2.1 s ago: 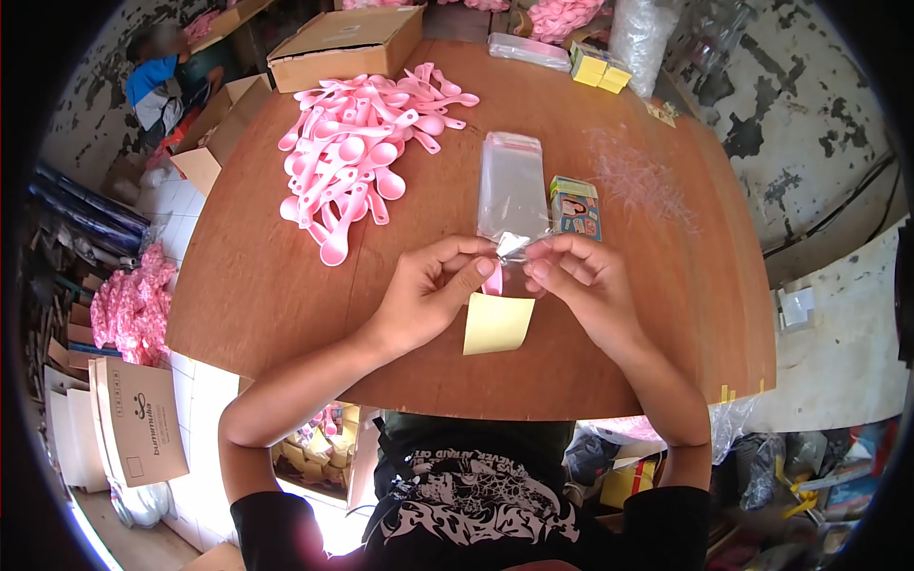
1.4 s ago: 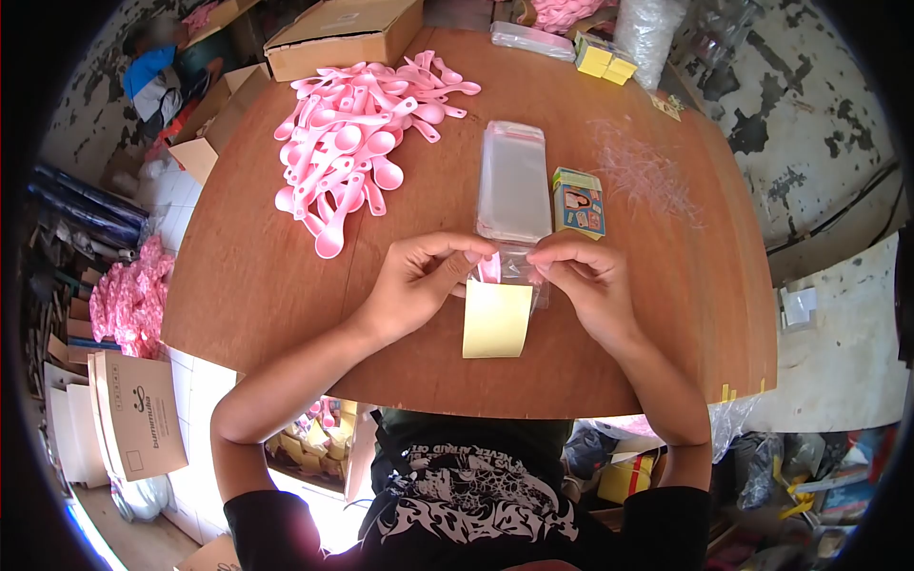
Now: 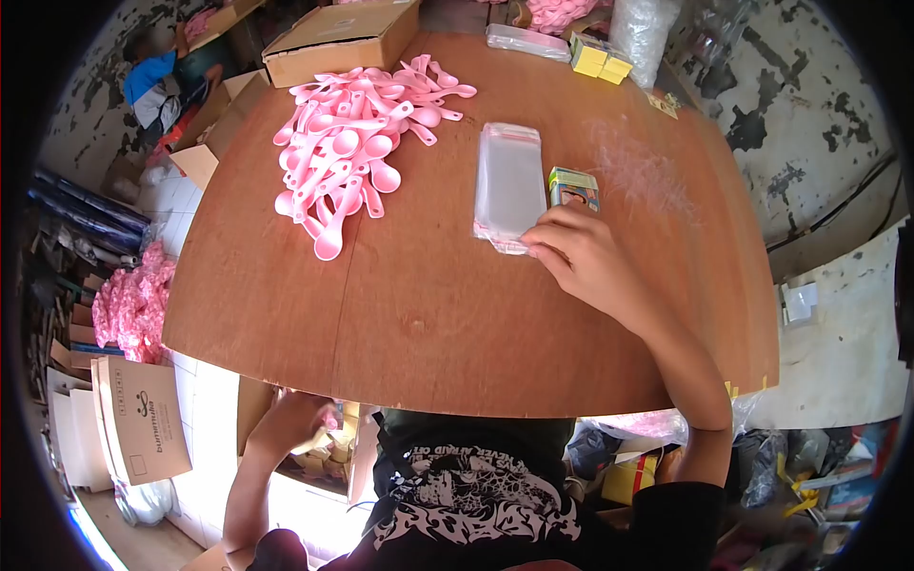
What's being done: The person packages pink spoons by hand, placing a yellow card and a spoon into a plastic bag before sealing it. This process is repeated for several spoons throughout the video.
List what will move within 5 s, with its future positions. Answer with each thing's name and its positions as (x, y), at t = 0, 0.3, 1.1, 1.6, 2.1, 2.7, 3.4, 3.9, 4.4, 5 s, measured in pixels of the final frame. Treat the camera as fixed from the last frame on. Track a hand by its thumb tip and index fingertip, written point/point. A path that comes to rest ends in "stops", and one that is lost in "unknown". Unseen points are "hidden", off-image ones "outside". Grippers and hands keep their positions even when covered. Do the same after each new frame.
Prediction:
clear plastic bag: (508, 186) (507, 184) (507, 189) (510, 184) (511, 190) (484, 225) (480, 268) (486, 290) (503, 290) (463, 267)
yellow printed card: (576, 197) (576, 197) (576, 197) (576, 197) (576, 197) (575, 210) (590, 202) (553, 245) (515, 288) (461, 273)
left hand: (325, 423)/(333, 409) (371, 443)/(372, 426) (481, 244)/(482, 220) (497, 220)/(491, 210) (498, 207)/(489, 150) (480, 197)/(478, 178) (490, 237)/(488, 179) (508, 269)/(513, 193) (534, 250)/(547, 214) (484, 227)/(495, 213)
right hand: (537, 244)/(534, 239) (516, 232)/(523, 226) (529, 214)/(523, 213) (525, 197)/(522, 197) (550, 171)/(551, 167) (588, 230)/(587, 210) (652, 196)/(647, 187) (597, 211)/(593, 198) (550, 283)/(540, 260) (503, 237)/(495, 227)

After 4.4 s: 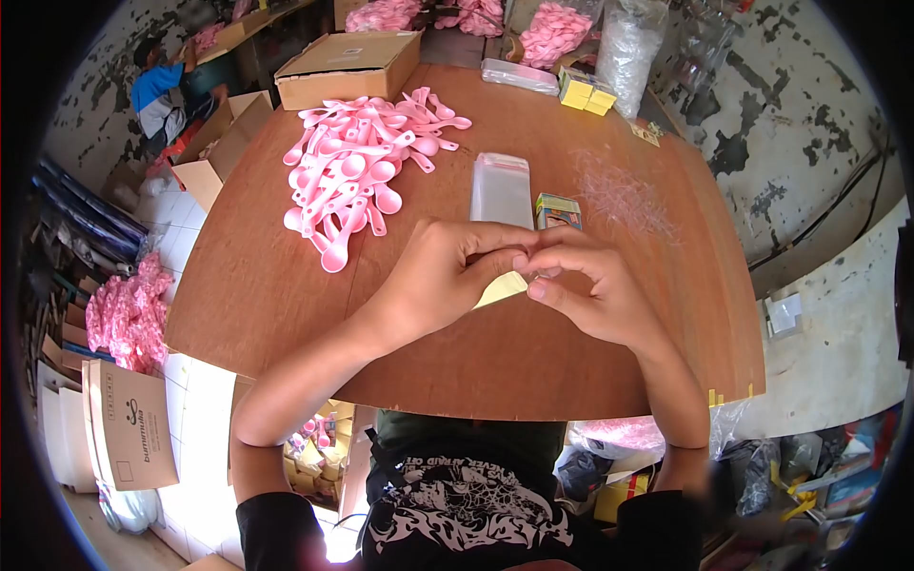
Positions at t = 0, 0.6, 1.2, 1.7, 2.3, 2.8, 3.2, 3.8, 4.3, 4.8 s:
clear plastic bag: (493, 290) (461, 273) (435, 291) (448, 338) (449, 331) (451, 297) (452, 300) (452, 298) (506, 207) (480, 309)
yellow printed card: (503, 285) (462, 276) (424, 311) (417, 361) (417, 357) (431, 328) (434, 330) (437, 328) (498, 223) (464, 346)
pink plastic spoon: hidden hidden hidden (383, 195) (414, 223) (542, 197) (511, 217) (467, 285) (517, 198) (473, 315)
left hand: (519, 257)/(530, 227) (478, 238)/(487, 228) (472, 281)/(478, 251) (464, 354)/(491, 326) (465, 355)/(489, 322) (469, 305)/(480, 268) (476, 312)/(483, 276) (457, 250)/(476, 279) (449, 240)/(453, 211) (481, 252)/(485, 239)
right hand: (533, 285)/(524, 266) (493, 248)/(486, 240) (478, 218)/(466, 215) (411, 205)/(397, 202) (420, 221)/(416, 211) (548, 182)/(577, 143) (519, 203)/(550, 165) (480, 240)/(490, 228) (537, 163)/(540, 134) (509, 224)/(506, 197)

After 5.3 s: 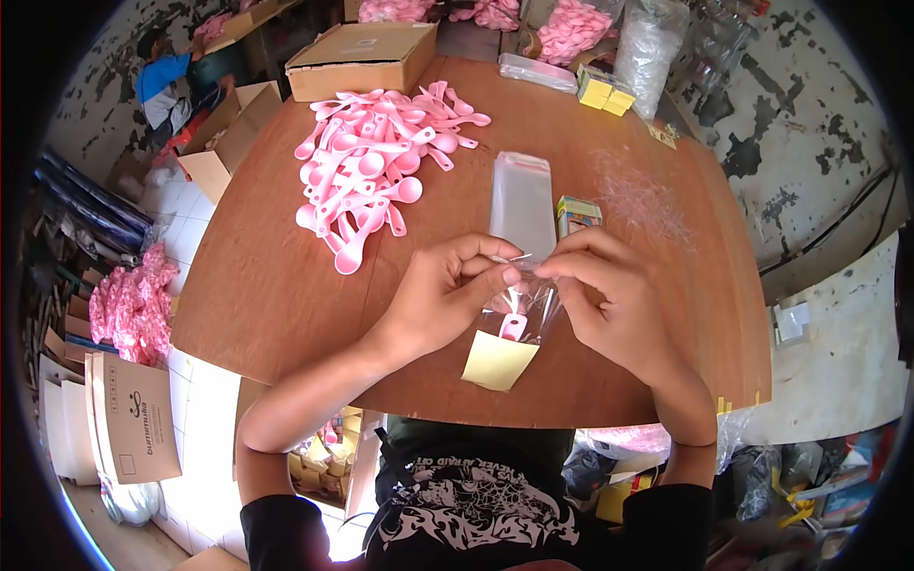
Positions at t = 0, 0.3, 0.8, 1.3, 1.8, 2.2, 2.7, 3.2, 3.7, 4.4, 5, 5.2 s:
clear plastic bag: (511, 323) (514, 324) (517, 328) (528, 336) (555, 333) (545, 300) (533, 294) (530, 306) (527, 310) (528, 316) (441, 479) (338, 440)
yellow printed card: (498, 361) (501, 362) (509, 362) (520, 358) (536, 366) (536, 341) (525, 331) (528, 328) (525, 323) (527, 328) (432, 488) (338, 444)
pink plastic spoon: (511, 330) (514, 331) (519, 329) (531, 331) (550, 346) (540, 307) (530, 298) (531, 286) (530, 280) (529, 284) (451, 466) hidden
left hand: (513, 269)/(518, 254) (516, 271)/(523, 255) (520, 279)/(531, 270) (532, 299)/(549, 270) (530, 317)/(564, 280) (523, 268)/(534, 231) (517, 262)/(525, 229) (513, 266)/(518, 248) (501, 266)/(513, 262) (510, 281)/(514, 277) (439, 494)/(442, 471) (353, 423)/(347, 403)
right hand: (565, 270)/(547, 262) (566, 278)/(537, 263) (550, 275)/(543, 259) (557, 286)/(558, 264) (580, 283)/(586, 271) (708, 193)/(696, 187) (574, 287)/(564, 267) (563, 270)/(557, 262) (567, 276)/(554, 270) (557, 289)/(550, 279) (554, 286)/(553, 280) (539, 253)/(538, 242)

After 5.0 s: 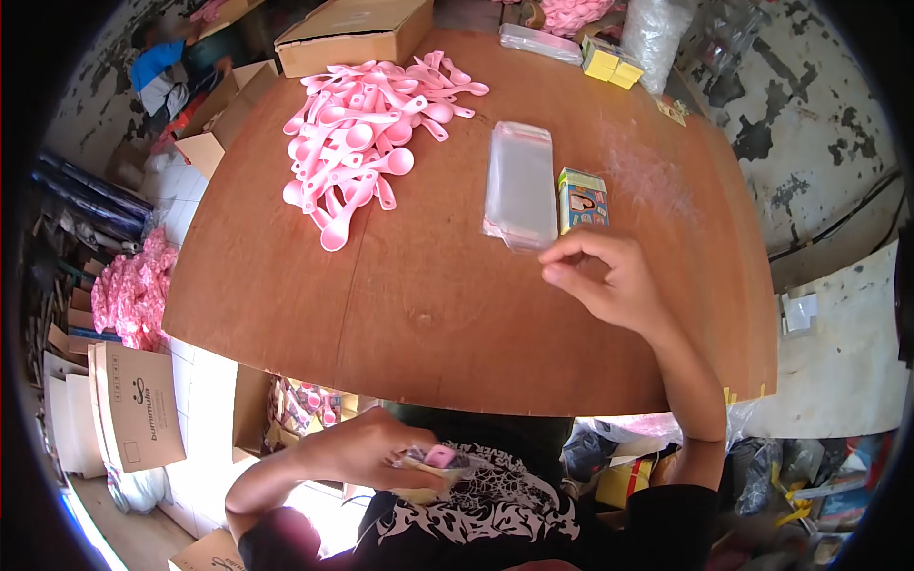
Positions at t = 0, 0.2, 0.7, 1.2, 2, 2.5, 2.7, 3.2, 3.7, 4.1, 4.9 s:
clear plastic bag: (428, 470) (329, 423) hidden hidden hidden hidden hidden hidden hidden hidden hidden
yellow printed card: (418, 480) (329, 428) hidden hidden hidden hidden hidden hidden hidden hidden hidden
clear plastic bag: (521, 183) (521, 183) (513, 187) (516, 207) (500, 208) (503, 281) (479, 289) (495, 296) (507, 310) (455, 330) (438, 301)
yellow printed card: (586, 206) hidden hidden hidden (588, 215) (608, 203) (579, 233) (532, 270) (510, 317) (420, 365) (422, 335)
pink plastic spoon: hidden hidden hidden hidden hidden hidden hidden hidden hidden (434, 108) (459, 125)
left hand: (426, 486)/(429, 461) (343, 406)/(338, 386) (396, 477)/(422, 450) (512, 207)/(531, 192) (500, 177)/(503, 178) (534, 242)/(535, 239) (531, 245)/(530, 242) (550, 251)/(551, 235) (559, 274)/(566, 232) (485, 328)/(505, 281) (474, 284)/(483, 250)
right hand: (552, 265)/(550, 258) (537, 228)/(536, 216) (540, 211)/(537, 208) (553, 207)/(547, 207) (606, 220)/(605, 213) (673, 194)/(657, 191) (635, 203)/(628, 203) (578, 252)/(575, 235) (535, 307)/(519, 287) (456, 132)/(452, 116) (495, 108)/(489, 108)

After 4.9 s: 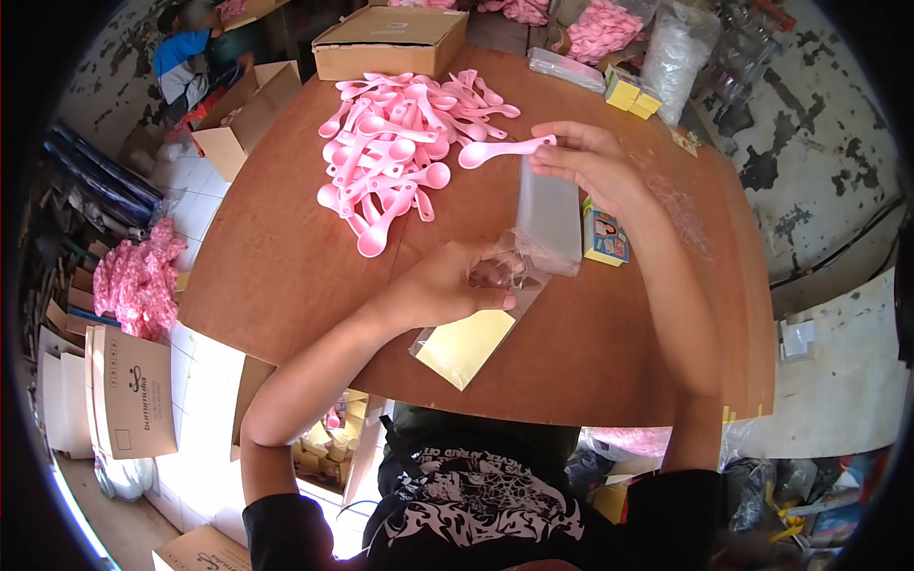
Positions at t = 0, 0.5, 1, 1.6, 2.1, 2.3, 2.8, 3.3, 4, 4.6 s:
clear plastic bag: (483, 311) (493, 322) (485, 328) (485, 324) (491, 318) (489, 320) (491, 322) (495, 326) (517, 313) (538, 295)
yellow printed card: (466, 343) (476, 347) (473, 351) (475, 350) (474, 343) (477, 342) (474, 343) (474, 350) (492, 340) (521, 322)
pink plastic spoon: (504, 148) (582, 232) (561, 239) (547, 293) (540, 301) (554, 287) (572, 245) (565, 251) (568, 254) (562, 275)
left hand: (512, 299)/(520, 267) (526, 304)/(533, 272) (530, 289)/(540, 271) (528, 283)/(529, 278) (528, 279)/(527, 274) (528, 284)/(528, 275) (534, 284)/(534, 281) (541, 289)/(544, 269) (562, 282)/(562, 233) (575, 230)/(576, 220)
right hand: (540, 136)/(531, 135) (630, 189)/(623, 207) (604, 192)/(600, 211) (580, 236)/(565, 244) (570, 252)/(557, 256) (591, 234)/(578, 240) (623, 206)/(608, 211) (611, 212)/(601, 218) (609, 213)/(600, 217) (585, 246)/(588, 235)

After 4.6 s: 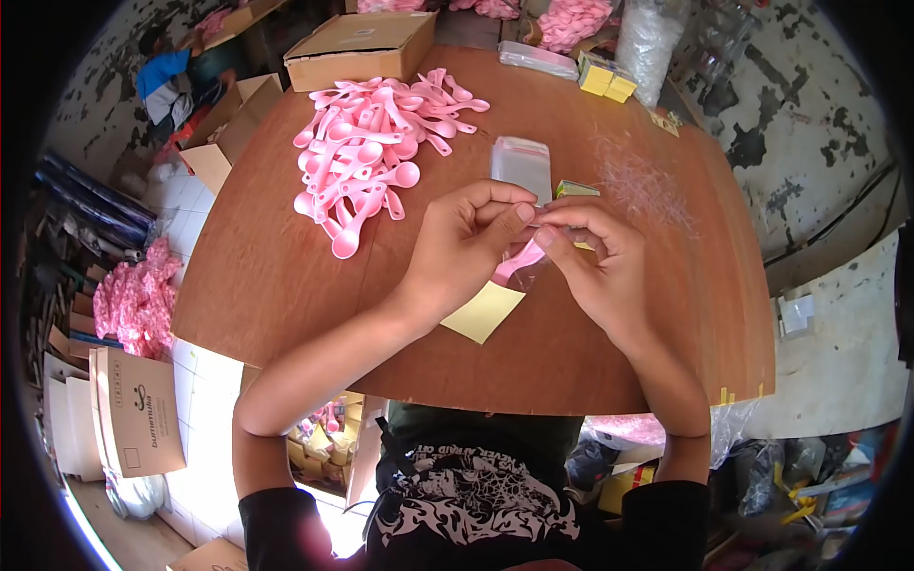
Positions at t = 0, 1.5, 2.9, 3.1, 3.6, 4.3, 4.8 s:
clear plastic bag: (497, 281) (500, 296) (513, 269) (508, 262) (535, 276) (539, 265) (535, 294)
yellow printed card: (481, 310) (481, 331) (495, 304) (496, 292) (532, 310) (536, 303) (533, 316)
pink plastic spoon: (520, 260) (493, 306) (514, 275) (512, 265) (544, 275) (550, 262) (542, 272)
left hand: (529, 213)/(532, 203) (504, 230)/(518, 239) (496, 221)/(512, 201) (496, 217)/(507, 199) (517, 257)/(525, 231) (533, 298)/(540, 274) (520, 253)/(521, 247)
right hand: (539, 228)/(543, 217) (535, 245)/(530, 233) (673, 179)/(670, 169) (598, 219)/(600, 195) (561, 238)/(546, 239) (567, 241)/(559, 240) (556, 253)/(547, 248)

